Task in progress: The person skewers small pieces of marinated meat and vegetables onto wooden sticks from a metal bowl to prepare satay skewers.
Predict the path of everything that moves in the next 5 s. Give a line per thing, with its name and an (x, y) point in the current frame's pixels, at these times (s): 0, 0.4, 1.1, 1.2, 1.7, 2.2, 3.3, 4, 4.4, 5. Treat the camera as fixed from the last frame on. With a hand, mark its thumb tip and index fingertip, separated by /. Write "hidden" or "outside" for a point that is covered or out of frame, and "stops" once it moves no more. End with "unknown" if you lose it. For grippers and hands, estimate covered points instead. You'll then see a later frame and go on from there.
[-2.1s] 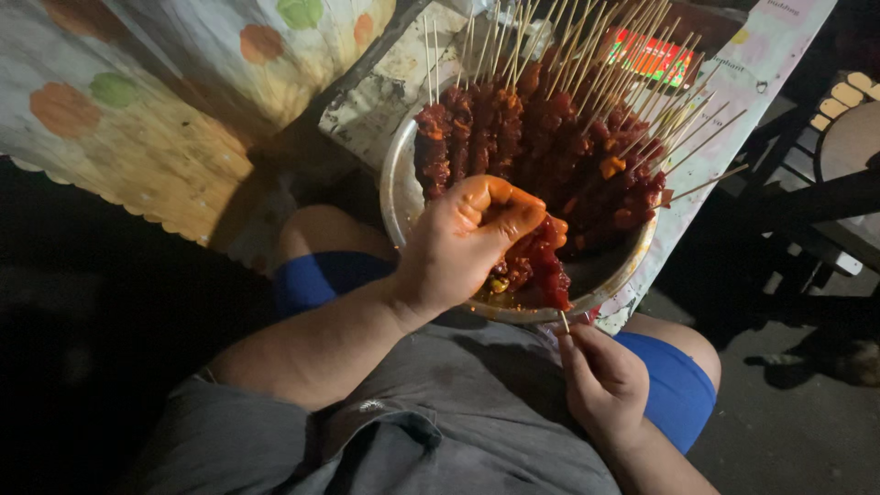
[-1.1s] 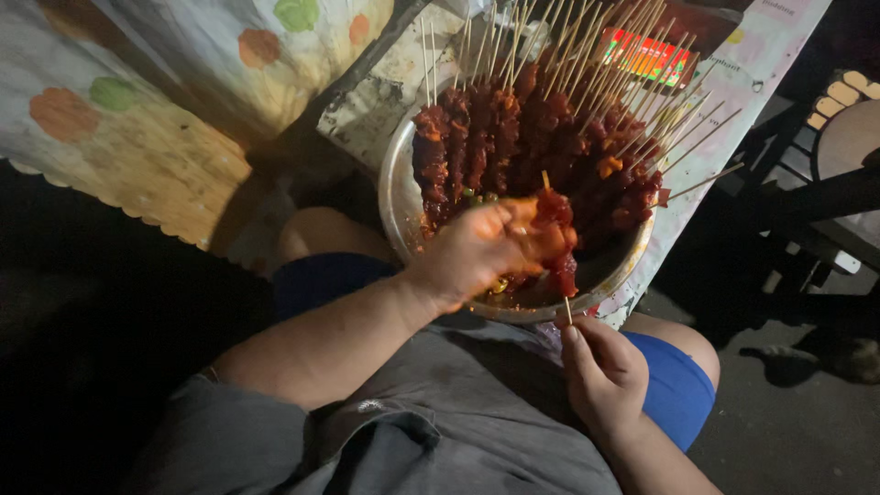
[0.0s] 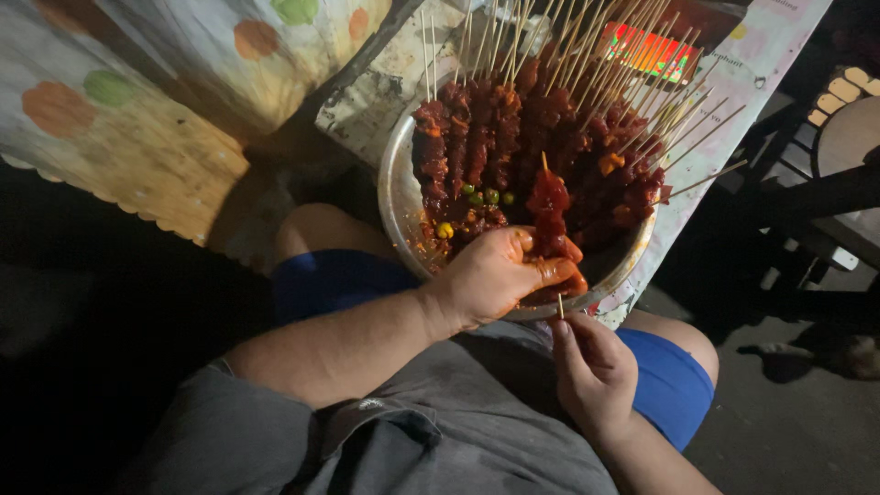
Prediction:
wooden skewer loaded with red meat: (553, 228) (550, 226) (551, 241) (547, 246) (538, 253) (547, 256) (577, 244) (572, 244) (531, 260) (526, 260)
dark red marinated meat piece: hidden hidden hidden hidden hidden hidden hidden (486, 197) (490, 163) (486, 160)
left hand: (565, 264)/(575, 260) (564, 262)/(575, 242) (543, 223)/(558, 208) (530, 203)/(550, 197) (525, 194)/(547, 207) (537, 234)/(551, 204) (487, 244)/(487, 234) (492, 192)/(497, 193) (479, 158)/(499, 167) (491, 166)/(509, 172)
right hand: (560, 329)/(557, 320) (562, 328)/(557, 320) (562, 328)/(556, 320) (562, 329)/(556, 321) (557, 334)/(553, 325) (563, 333)/(557, 324) (589, 336)/(582, 323) (584, 333)/(573, 324) (559, 341)/(557, 330) (556, 340)/(553, 328)

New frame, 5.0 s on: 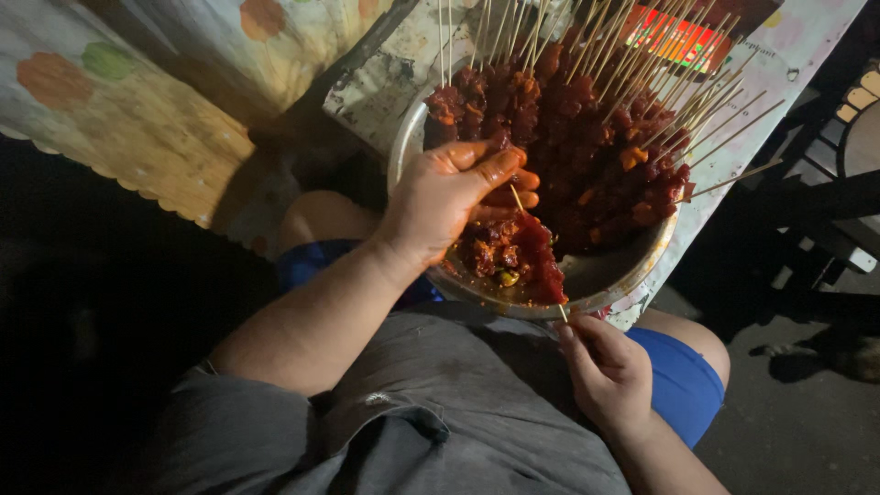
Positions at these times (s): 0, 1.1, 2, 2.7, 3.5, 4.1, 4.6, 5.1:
wooden skewer loaded with red meat: (539, 253) (552, 257) (566, 242) (573, 236) (570, 237) (544, 245) stops
dark red marinated meat piece: (502, 148) (541, 208) (556, 195) (565, 191) (559, 191) (529, 205) (525, 210) (527, 216)
left hand: (507, 155)/(525, 161) (536, 200)/(556, 206) (451, 232)/(450, 230) (477, 202)/(479, 194) (480, 214)/(480, 210) (497, 158)/(523, 156) (505, 160)/(524, 160) (507, 166)/(527, 165)
right hand: (566, 336)/(562, 323) (571, 336)/(569, 329) (582, 334)/(579, 323) (587, 334)/(582, 323) (588, 333)/(581, 322) (571, 334)/(565, 321) stops

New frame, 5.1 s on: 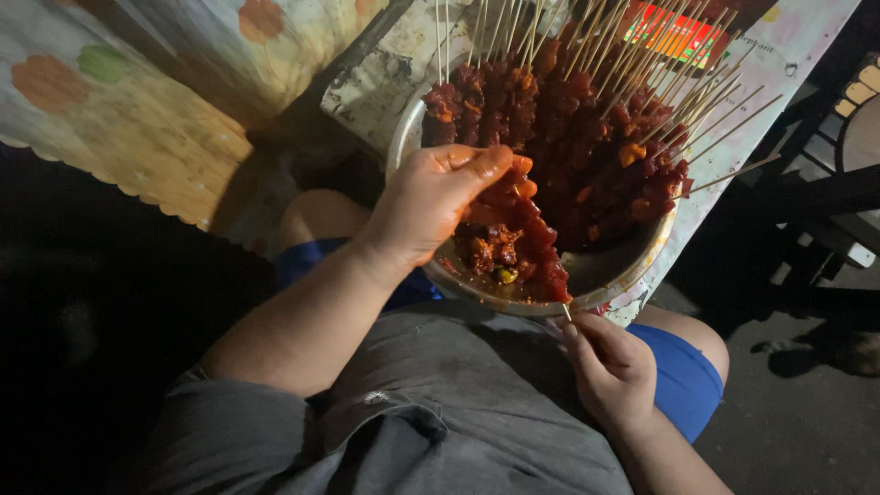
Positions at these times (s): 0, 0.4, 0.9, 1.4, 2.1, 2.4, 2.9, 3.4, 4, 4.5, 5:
wooden skewer loaded with red meat: (540, 246) (547, 244) (549, 242) (550, 235) (563, 228) (503, 134) (488, 120) (504, 107) stops
small red marinated meat piece: (512, 168) (529, 185) (531, 181) (534, 177) (541, 167) hidden hidden hidden hidden hidden hidden
left hand: (503, 163)/(524, 162) (518, 176)/(539, 174) (522, 186)/(537, 172) (558, 246)/(567, 231) (535, 235)/(569, 210) (496, 153)/(484, 149) (471, 117)/(461, 96) (508, 196)/(492, 179) (503, 208)/(493, 192) (508, 212)/(498, 197) (506, 220)/(499, 204)
right hand: (569, 333)/(565, 322) (571, 334)/(566, 321) (574, 336)/(570, 327) (576, 328)/(571, 319) (586, 319)/(570, 317) (629, 327)/(585, 313) (627, 338)/(585, 329) (733, 196)/(735, 199) (682, 172)/(699, 177) (776, 112)/(773, 113) outside

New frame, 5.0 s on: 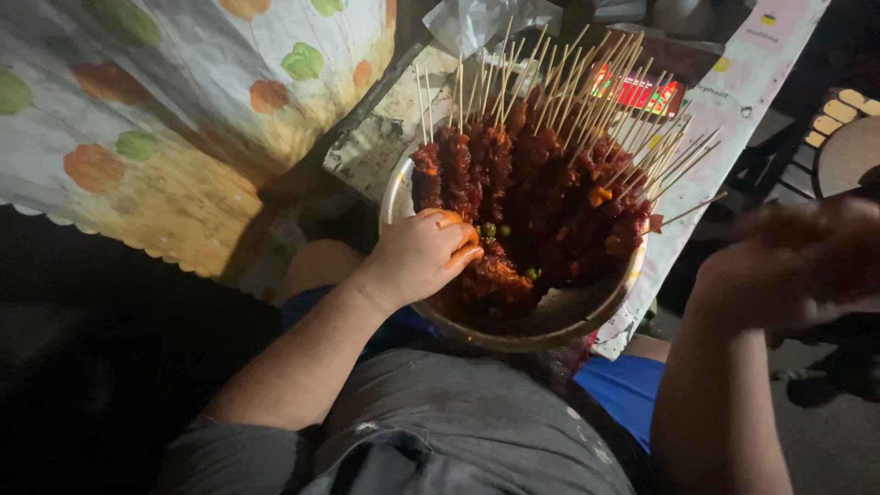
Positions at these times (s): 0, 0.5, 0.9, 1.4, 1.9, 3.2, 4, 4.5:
thin wooden skewer: hidden (779, 302) (518, 282) (495, 279) (569, 250) (622, 267) (614, 261) (607, 258)
left hand: (479, 256)/(471, 242) (483, 260)/(475, 244) (511, 286)/(521, 262) (491, 262)/(489, 255) (484, 248)/(478, 199) (488, 296)/(499, 297) (436, 225)/(444, 214) (442, 252)/(440, 248)
right hand: (830, 224)/(861, 204) (711, 368)/(700, 317) (538, 328)/(520, 316) (533, 341)/(532, 321) (576, 339)/(573, 319) (610, 359)/(602, 338) (606, 355)/(595, 334) (601, 354)/(591, 333)

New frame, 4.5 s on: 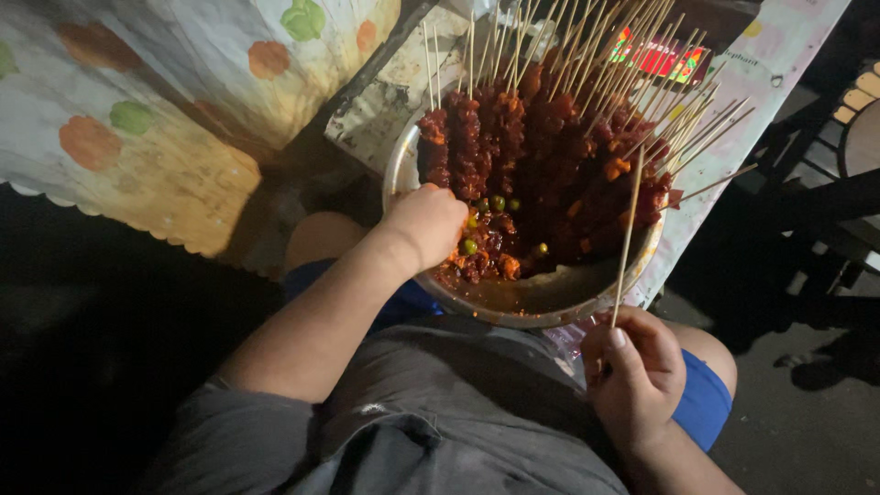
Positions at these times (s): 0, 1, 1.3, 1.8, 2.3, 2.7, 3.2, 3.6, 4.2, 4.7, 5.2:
thin wooden skewer: (627, 239) (587, 234) (563, 244) (521, 257) (520, 257) (515, 257) (517, 255) (513, 257) (513, 273) (521, 263) (523, 264)
orange-red marinated meat chunk: hidden (475, 207) (478, 188) (477, 177) (486, 209) (487, 186) (477, 192) (476, 201) (487, 225) (500, 212) (502, 217)
left hand: (455, 232)/(452, 228) (469, 197)/(493, 189) (473, 193)/(495, 160) (478, 184)/(489, 170) (485, 205)/(509, 197) (483, 180)/(504, 171) (471, 168)/(488, 162) (475, 180)/(484, 177) (489, 205)/(497, 208) (477, 178)/(501, 185) (490, 191)/(498, 193)
right hand: (617, 337)/(607, 316) (592, 319)/(584, 300) (579, 322)/(566, 309) (552, 327)/(541, 323) (547, 326)/(541, 321) (544, 332)/(543, 319) (545, 332)/(544, 321) (544, 333)/(544, 318) (548, 334)/(537, 331) stops

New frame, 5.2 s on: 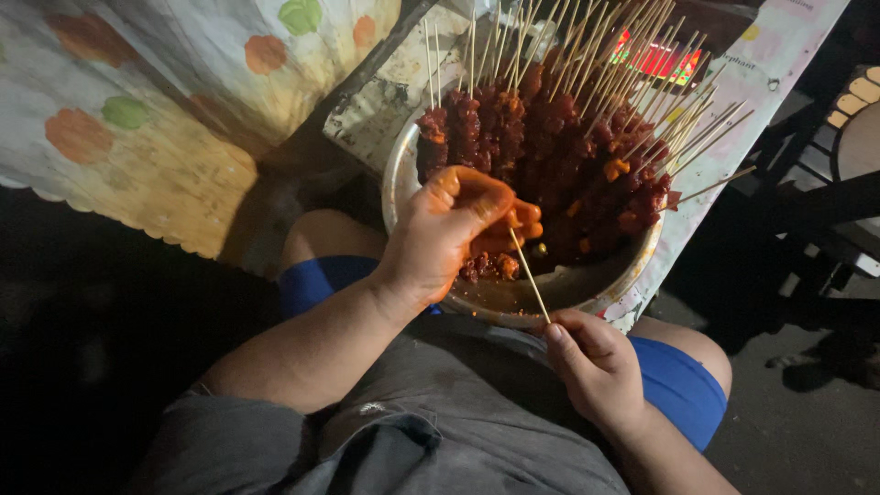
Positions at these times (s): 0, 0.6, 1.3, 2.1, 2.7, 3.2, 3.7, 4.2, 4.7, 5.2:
thin wooden skewer: (525, 264) (528, 267) (534, 258) (550, 240) (575, 231) (574, 232) (576, 236) (577, 234) (578, 235) (550, 241)
orange-red marinated meat chunk: (507, 217) (514, 221) (534, 250) (552, 262) (576, 257) (575, 258) (577, 260) (578, 258) (579, 261) (550, 262)
small sauce-coated meat morsel: hidden hidden hidden hidden hidden hidden hidden hidden (500, 211) (483, 180)
left hand: (496, 191)/(503, 193) (499, 199)/(519, 192) (533, 226)/(550, 231) (538, 260)/(550, 216) (474, 230)/(480, 231) (481, 235)/(482, 234) (487, 227)/(484, 215) (481, 213)/(485, 211) (501, 216)/(492, 211) (487, 175)/(505, 174)
right hand: (555, 333)/(542, 330) (558, 336)/(544, 333) (561, 328)/(545, 330) (567, 323)/(560, 317) (584, 324)/(577, 316) (584, 325)/(577, 315) (585, 325)/(576, 317) (584, 325)/(577, 316) (588, 326)/(581, 317) (567, 325)/(561, 318)

